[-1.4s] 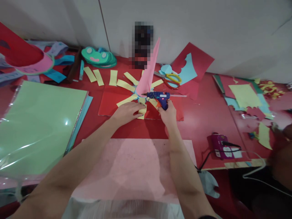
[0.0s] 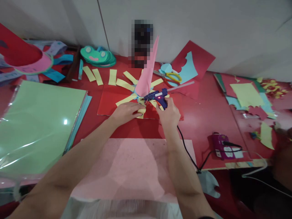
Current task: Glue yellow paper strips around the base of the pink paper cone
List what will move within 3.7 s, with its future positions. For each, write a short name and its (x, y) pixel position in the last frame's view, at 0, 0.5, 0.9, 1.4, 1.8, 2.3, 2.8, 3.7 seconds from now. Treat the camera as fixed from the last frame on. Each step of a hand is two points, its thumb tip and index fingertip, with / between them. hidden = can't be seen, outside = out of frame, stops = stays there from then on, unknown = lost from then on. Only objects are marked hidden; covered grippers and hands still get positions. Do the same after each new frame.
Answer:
blue hot glue gun: (159, 96) (161, 95) (161, 96) (158, 96) (160, 96) (163, 97) (164, 100) (164, 91)
right hand: (157, 104)/(162, 100) (159, 104)/(164, 100) (159, 104)/(165, 100) (157, 105)/(162, 100) (159, 105)/(164, 100) (160, 106)/(167, 101) (163, 102)/(166, 104) (169, 97)/(165, 98)

